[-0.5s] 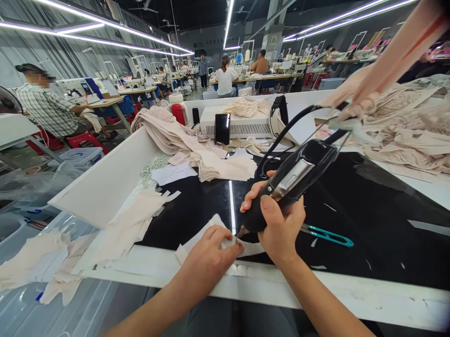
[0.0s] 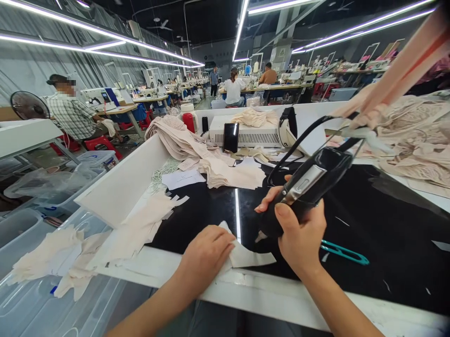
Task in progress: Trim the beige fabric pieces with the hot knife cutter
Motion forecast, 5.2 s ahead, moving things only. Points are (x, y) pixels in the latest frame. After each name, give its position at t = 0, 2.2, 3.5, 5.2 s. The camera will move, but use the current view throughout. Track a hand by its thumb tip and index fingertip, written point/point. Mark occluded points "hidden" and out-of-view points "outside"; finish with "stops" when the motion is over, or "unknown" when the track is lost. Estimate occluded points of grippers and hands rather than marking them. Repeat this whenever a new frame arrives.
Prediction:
black hot knife cutter: (307, 189) (406, 202) stops
teal thread snips: (342, 252) (274, 328) (276, 334) (358, 262)
beige fabric piece: (238, 251) outside outside (254, 313)
left hand: (231, 243)/(235, 241) (277, 318)/(252, 299) (275, 316)/(249, 303) (249, 272)/(243, 268)
right hand: (271, 200)/(285, 191) (273, 318)/(245, 317) (267, 317)/(250, 332) unknown

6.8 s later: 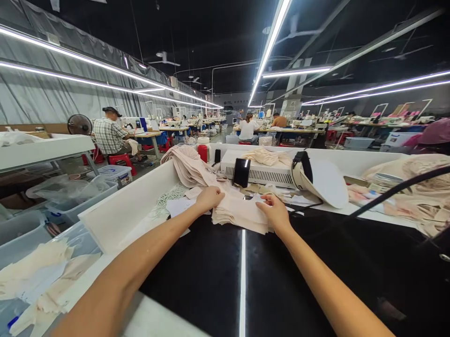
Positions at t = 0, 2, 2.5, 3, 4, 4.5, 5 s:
beige fabric piece: (240, 208) (243, 226) stops
beige fabric piece: hidden (196, 300) (215, 336) (230, 311) (217, 279) (213, 278) (212, 283)
left hand: (227, 195)/(222, 196) (215, 262)/(197, 276) (238, 294)/(227, 302) (213, 291)/(208, 294) (237, 334)/(245, 299) (234, 336)/(245, 305) outside

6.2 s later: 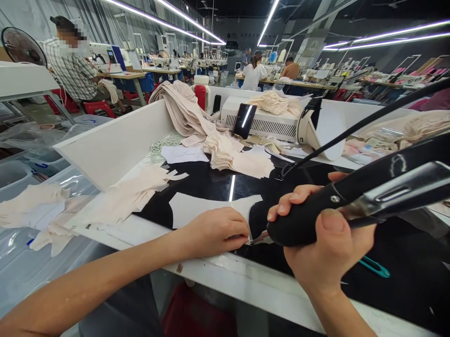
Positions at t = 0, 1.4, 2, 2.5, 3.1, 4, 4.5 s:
black hot knife cutter: (359, 198) (361, 197) (361, 193) (360, 193) (363, 194) (361, 191) (417, 171)
left hand: (248, 239)/(248, 243) (242, 246)/(246, 238) (243, 247)/(247, 240) (245, 247)/(247, 240) (245, 246)/(246, 239) (243, 246)/(248, 239) (237, 261)/(242, 253)
right hand: (310, 201)/(331, 178) (306, 200)/(333, 179) (310, 193)/(332, 174) (310, 194)/(333, 174) (310, 193)/(335, 175) (303, 192)/(329, 178) (354, 171)/(368, 177)

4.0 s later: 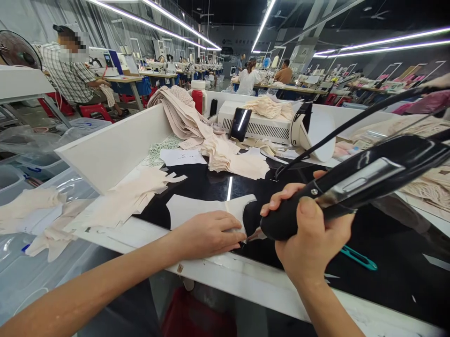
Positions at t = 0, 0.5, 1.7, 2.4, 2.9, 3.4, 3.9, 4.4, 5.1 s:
black hot knife cutter: (343, 189) (386, 171) (350, 165) (352, 174) (356, 173) (357, 166) (352, 170) (354, 170) (339, 168)
beige fabric piece: (209, 209) (210, 218) (204, 223) stops
left hand: (241, 246)/(245, 238) (235, 259)/(240, 252) (254, 230)/(255, 222) (253, 228)/(256, 223) (245, 226)/(249, 226) (244, 226)/(251, 226) (244, 227)/(247, 230) (240, 230)/(248, 234) (238, 231)/(247, 234)
right hand: (295, 191)/(318, 178) (339, 171)/(352, 177) (314, 168)/(324, 171) (315, 174)/(326, 173) (317, 173)/(327, 174) (323, 167)/(331, 169) (312, 171)/(324, 172) (311, 172)/(324, 173) (304, 168)/(313, 171)

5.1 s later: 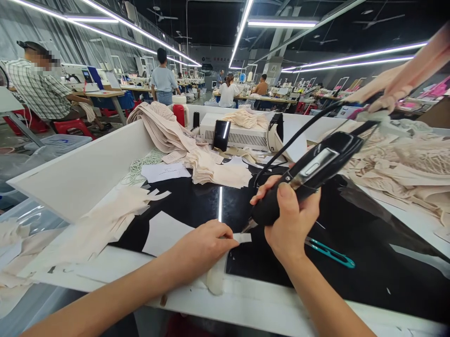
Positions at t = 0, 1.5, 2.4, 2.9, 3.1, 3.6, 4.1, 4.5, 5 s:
black hot knife cutter: (306, 178) (306, 185) (327, 195) (336, 207) (339, 210) (338, 213) (340, 201) (311, 192) (298, 186)
beige fabric piece: (191, 240) (192, 240) (200, 235) (198, 229) stops
left hand: (227, 246)/(237, 247) (227, 245)/(236, 250) (207, 249)/(222, 248) (207, 242)/(219, 246) (207, 242)/(219, 247) (227, 267)/(227, 249) (234, 301)/(239, 253) (235, 304)/(241, 255) (237, 305)/(241, 256)
right hand: (277, 180)/(287, 181) (275, 190)/(283, 189) (286, 197)/(301, 195) (287, 209)/(304, 207) (284, 211)/(303, 211) (283, 215)/(302, 213) (290, 202)/(309, 196) (273, 195)/(289, 190) (267, 189)/(280, 188)

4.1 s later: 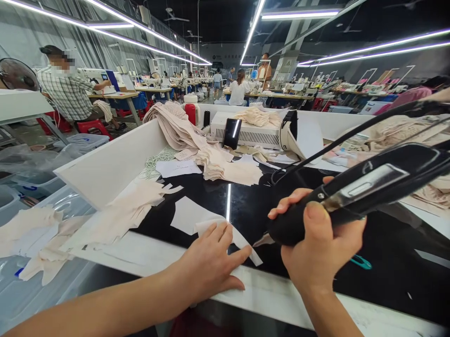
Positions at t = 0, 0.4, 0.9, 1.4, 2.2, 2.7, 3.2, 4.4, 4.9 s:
black hot knife cutter: (352, 195) (322, 187) (309, 181) (295, 174) (299, 175) (288, 173) (333, 180) (336, 198) (337, 195)
beige fabric piece: (210, 225) (209, 225) (209, 224) (209, 225) (211, 226) (210, 226) (220, 225) (212, 232) (211, 230)
left hand: (241, 291)/(247, 247) (242, 294)/(249, 249) (244, 295)/(249, 250) (245, 296)/(251, 249) (239, 280)/(236, 247) (234, 265)/(235, 243) (208, 234)/(222, 235) (241, 268)/(244, 269) (236, 261)/(245, 261)
right hand: (300, 195)/(320, 191) (283, 189)/(300, 186) (277, 183)/(291, 183) (265, 178)/(277, 180) (265, 180)/(283, 178) (258, 178)/(271, 179) (294, 185)/(311, 182) (292, 205)/(302, 200) (295, 202)/(304, 195)

